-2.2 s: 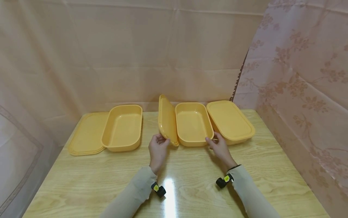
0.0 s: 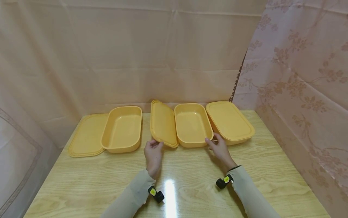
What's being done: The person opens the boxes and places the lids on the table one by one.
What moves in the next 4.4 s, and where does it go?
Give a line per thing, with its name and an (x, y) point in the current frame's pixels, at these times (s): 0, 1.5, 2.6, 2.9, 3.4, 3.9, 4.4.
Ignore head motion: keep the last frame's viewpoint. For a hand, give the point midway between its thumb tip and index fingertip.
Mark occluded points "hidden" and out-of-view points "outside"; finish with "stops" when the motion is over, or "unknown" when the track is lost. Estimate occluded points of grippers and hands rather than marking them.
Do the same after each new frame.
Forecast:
yellow plastic lid: (164, 124) (161, 126) (160, 127) (160, 128) (160, 129) stops
left hand: (161, 141) (157, 144) (158, 147) (158, 148) (158, 149) (158, 151) (162, 153)

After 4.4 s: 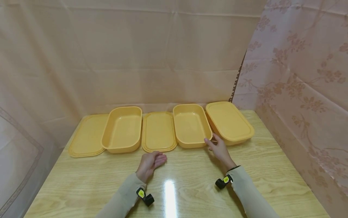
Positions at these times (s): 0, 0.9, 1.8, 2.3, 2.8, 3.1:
left hand: (162, 153) (173, 145) (176, 140) (176, 137) (178, 133) (183, 130)
right hand: (208, 136) (206, 136) (209, 135) (209, 133) (211, 128) (215, 122)

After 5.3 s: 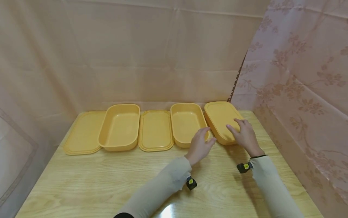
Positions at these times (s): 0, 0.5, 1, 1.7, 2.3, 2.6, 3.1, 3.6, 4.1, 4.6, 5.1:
left hand: (214, 132) (218, 137) (220, 140) (224, 142) (224, 142) (225, 142) (225, 141) (223, 140) (222, 141) (220, 142) (219, 143)
right hand: (232, 122) (237, 123) (242, 126) (247, 128) (248, 128) (248, 128) (248, 129) (247, 129) (247, 130) (246, 131) (244, 133)

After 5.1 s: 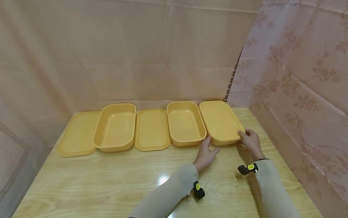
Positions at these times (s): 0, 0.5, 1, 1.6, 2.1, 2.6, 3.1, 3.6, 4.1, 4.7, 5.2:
right hand: (240, 130) (240, 132) (240, 132) (238, 132) (227, 137) (220, 141) (220, 142) (221, 142) (221, 142) (222, 141) (223, 139)

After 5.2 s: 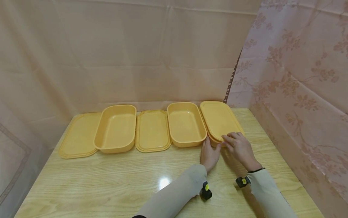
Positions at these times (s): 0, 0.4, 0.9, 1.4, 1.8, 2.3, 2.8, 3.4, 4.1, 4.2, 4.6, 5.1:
yellow plastic lid: (222, 121) (222, 120) (222, 119) (222, 118) (222, 117) (223, 117) (225, 115) (227, 112) (235, 111) (235, 110) (238, 110) (245, 110)
right hand: (223, 140) (224, 139) (225, 138) (226, 138) (227, 137) (228, 136) (232, 134) (237, 131) (246, 126) (247, 126) (252, 124) (260, 124)

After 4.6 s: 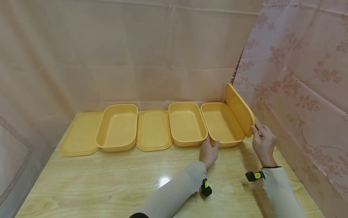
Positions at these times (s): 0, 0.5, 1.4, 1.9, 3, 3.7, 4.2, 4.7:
yellow plastic lid: (240, 110) (246, 110) (250, 112) (250, 115) (251, 118) (252, 121) (252, 124) (252, 124)
right hand: (253, 124) (262, 124) (268, 124) (267, 125) (269, 129) (266, 134) (265, 139) (265, 141)

